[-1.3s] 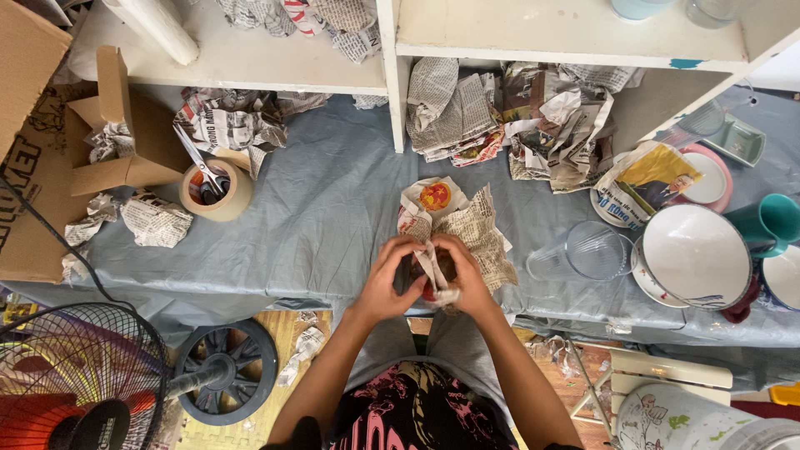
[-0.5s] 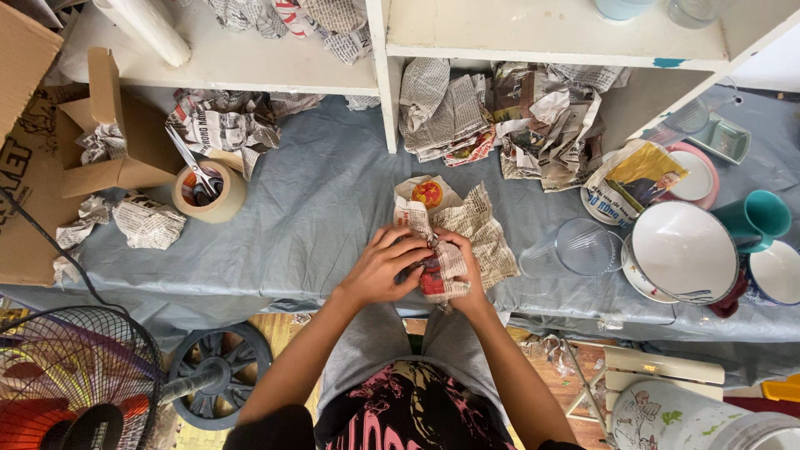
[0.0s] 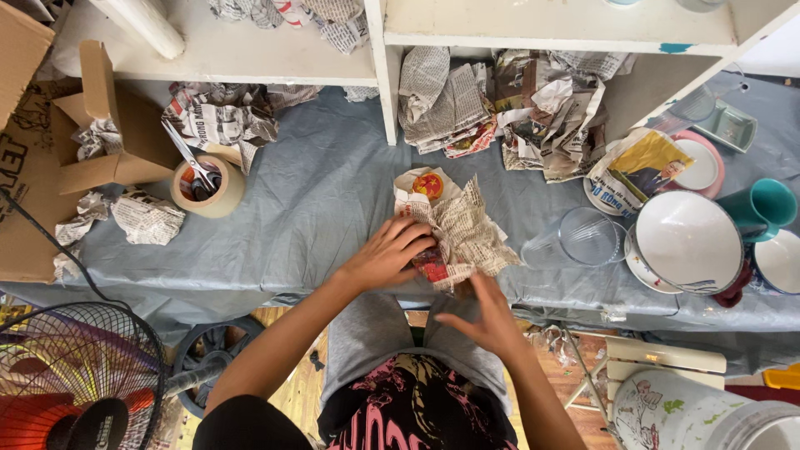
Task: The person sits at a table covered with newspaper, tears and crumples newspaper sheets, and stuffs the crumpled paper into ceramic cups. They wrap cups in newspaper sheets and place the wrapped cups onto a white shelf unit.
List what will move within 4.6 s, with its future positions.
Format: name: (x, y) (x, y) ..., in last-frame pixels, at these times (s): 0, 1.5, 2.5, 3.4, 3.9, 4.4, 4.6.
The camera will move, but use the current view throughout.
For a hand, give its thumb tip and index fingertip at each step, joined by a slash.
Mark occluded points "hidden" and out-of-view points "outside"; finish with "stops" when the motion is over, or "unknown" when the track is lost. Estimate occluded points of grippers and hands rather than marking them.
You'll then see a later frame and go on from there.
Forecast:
small cup wrapped in red-printed newspaper: (446, 234) (436, 230) (384, 338) (396, 422) (405, 428) (411, 448) outside
left hand: (412, 272)/(432, 243) (443, 281)/(434, 261) (394, 362)/(398, 337) (389, 392)/(411, 386) outside/(417, 404) outside/(391, 421) outside
right hand: (441, 316)/(461, 268) (432, 289)/(439, 261) (403, 408)/(403, 394) outside outside outside outside

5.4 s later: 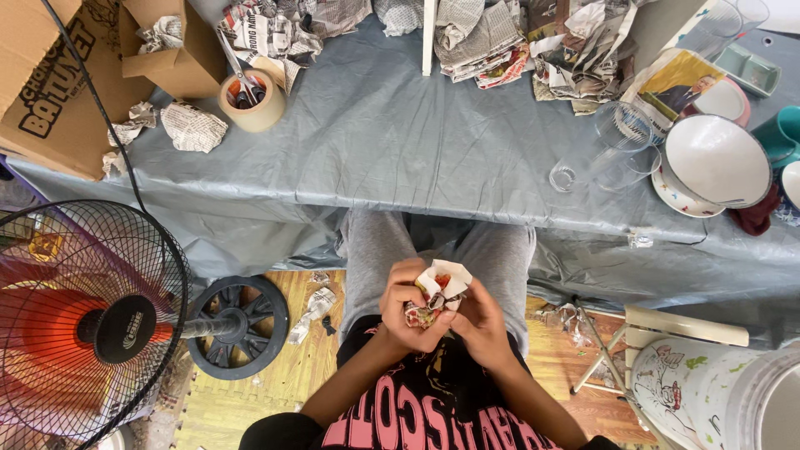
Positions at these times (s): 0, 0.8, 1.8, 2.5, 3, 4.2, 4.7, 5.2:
small cup wrapped in red-printed newspaper: (436, 296) (453, 310) (463, 298) (456, 290) (424, 248) (387, 231) (342, 157) outside
left hand: (452, 308)/(423, 297) (440, 327)/(432, 309) (476, 300)/(459, 291) (446, 262)/(444, 247) (417, 219)/(433, 239) (401, 233)/(407, 208) (332, 149)/(337, 133) (243, 4)/outside
right hand: (450, 316)/(450, 271) (471, 320)/(465, 283) (485, 279)/(456, 267) (471, 275)/(465, 273) (409, 247)/(419, 239) (387, 247)/(384, 222) (330, 171)/(327, 121) outside

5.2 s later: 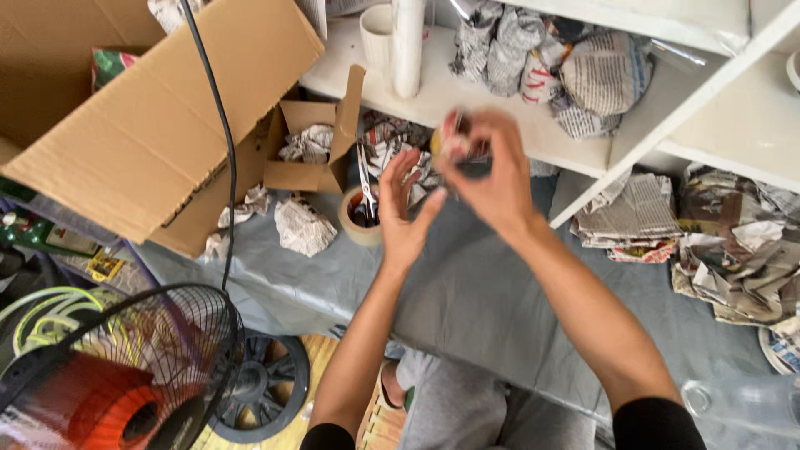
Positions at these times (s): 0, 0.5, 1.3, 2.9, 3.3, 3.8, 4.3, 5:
small cup wrapped in red-printed newspaper: (460, 140) (438, 35) (441, 21) (458, 61) stops
folded newspaper sheet: (629, 209) (629, 209) (629, 209) (629, 209) (629, 209) (632, 213) (596, 238) (596, 250)
left hand: (439, 195)/(402, 157) (459, 194)/(457, 188) (458, 191)/(458, 185) (633, 268)/(643, 257) (649, 239)/(661, 227) (635, 231)/(634, 229) (620, 229)/(625, 218) (630, 243)/(633, 238)
right hand: (441, 164)/(471, 139) (431, 64)/(432, 50) (451, 55)/(435, 15) outside (684, 262)/(692, 249) (668, 255)/(689, 235) (637, 278)/(693, 248) (678, 261)/(669, 258)

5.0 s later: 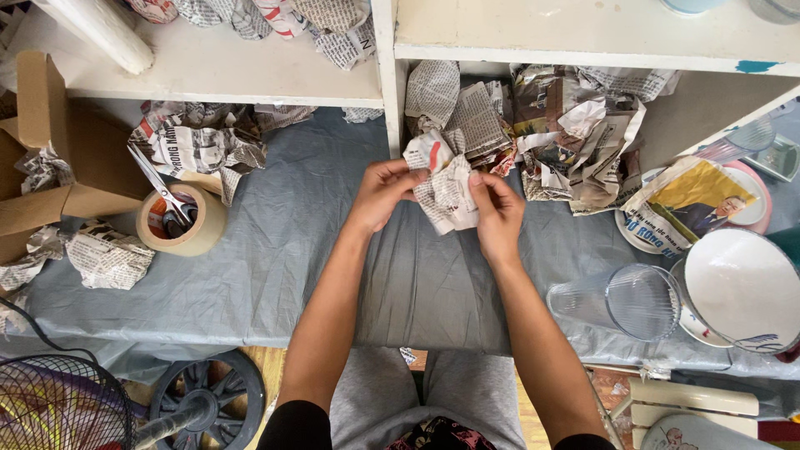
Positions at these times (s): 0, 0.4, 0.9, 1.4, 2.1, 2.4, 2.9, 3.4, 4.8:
folded newspaper sheet: (442, 183) (446, 170) (435, 162) (445, 151) (436, 159) (441, 186) (425, 162) (378, 202) (388, 251)
large crumpled newspaper sheet: (431, 91) (431, 91) (431, 91) (431, 91) (431, 91) (431, 91) (431, 91) (431, 91) (437, 260)
left hand: (423, 175)/(430, 167) (427, 188)/(431, 169) (411, 165)/(420, 156) (426, 172)/(424, 148) (415, 175)/(404, 142) (427, 180)/(426, 168) (376, 147)/(361, 127) (338, 216)/(332, 201) (371, 282)/(373, 246)
right hand: (475, 180)/(470, 178) (483, 177)/(481, 173) (461, 191)/(461, 166) (483, 180)/(485, 175) (468, 190)/(481, 162) (474, 204)/(469, 178) (468, 189)/(511, 149) (433, 240)/(430, 213) (487, 227)/(523, 192)

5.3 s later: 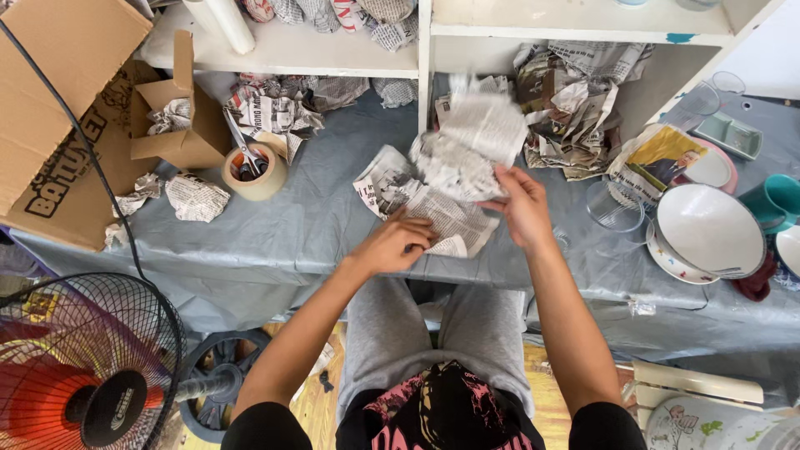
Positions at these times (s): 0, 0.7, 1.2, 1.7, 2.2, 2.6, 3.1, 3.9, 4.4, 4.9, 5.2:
large crumpled newspaper sheet: (466, 148) (447, 223) (467, 238) (457, 255) (452, 260) (459, 258) (456, 260) (453, 256) (455, 249) (461, 242) (464, 233)
small crumpled newspaper scrap: hidden hidden hidden hidden hidden hidden hidden (448, 193) (476, 168) (544, 199) (544, 199)
left hand: (417, 250)/(421, 249) (432, 265)/(411, 276) (443, 256)/(431, 216) (412, 248)/(421, 225) (412, 237)/(416, 223) (417, 234)/(424, 221) (419, 239)/(427, 225) (411, 229)/(415, 221) (413, 228)/(415, 224) (407, 228)/(412, 221) (415, 216)/(408, 204)
right hand: (499, 176)/(491, 174) (453, 251)/(454, 213) (482, 241)/(467, 224) (484, 246)/(469, 231) (480, 238)/(466, 216) (479, 247)/(471, 216) (453, 215)/(456, 212) (474, 203)/(475, 192) (506, 161)/(491, 168) (475, 201)/(474, 201) (481, 195)/(487, 189)

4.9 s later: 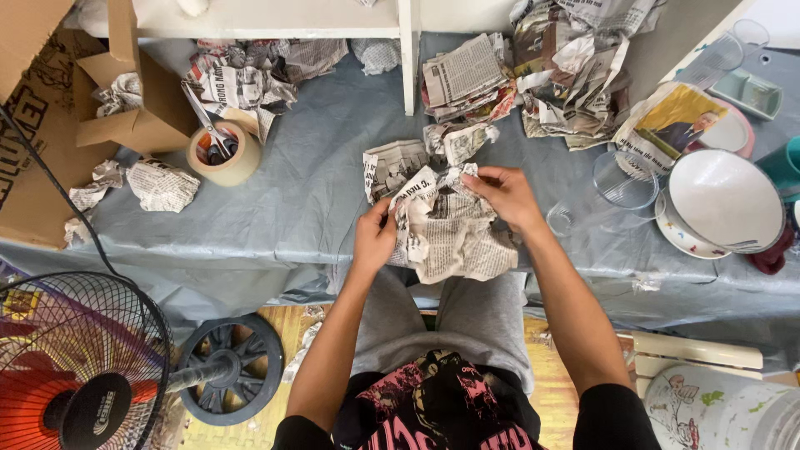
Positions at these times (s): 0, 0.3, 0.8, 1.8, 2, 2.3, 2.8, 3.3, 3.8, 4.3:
large crumpled newspaper sheet: (452, 228) (456, 218) (458, 212) (464, 218) (460, 206) (455, 204) (456, 218) (463, 205) (469, 209) (476, 193)
left hand: (393, 213)/(398, 205) (400, 200)/(392, 186) (432, 207)/(435, 182) (430, 224)/(442, 208) (450, 228)/(454, 213) (453, 241)/(445, 191) (451, 236)/(445, 172) (496, 211)/(494, 181) (519, 198)/(518, 156) (501, 224)/(508, 179)
right hand: (468, 180)/(467, 180) (474, 173)/(481, 165) (477, 184)/(494, 160) (458, 241)/(461, 191) (452, 247)/(457, 180) (451, 254)/(454, 181) (486, 284)/(478, 241) (502, 277)/(493, 258) (498, 291)/(472, 266) (490, 296)/(492, 255)

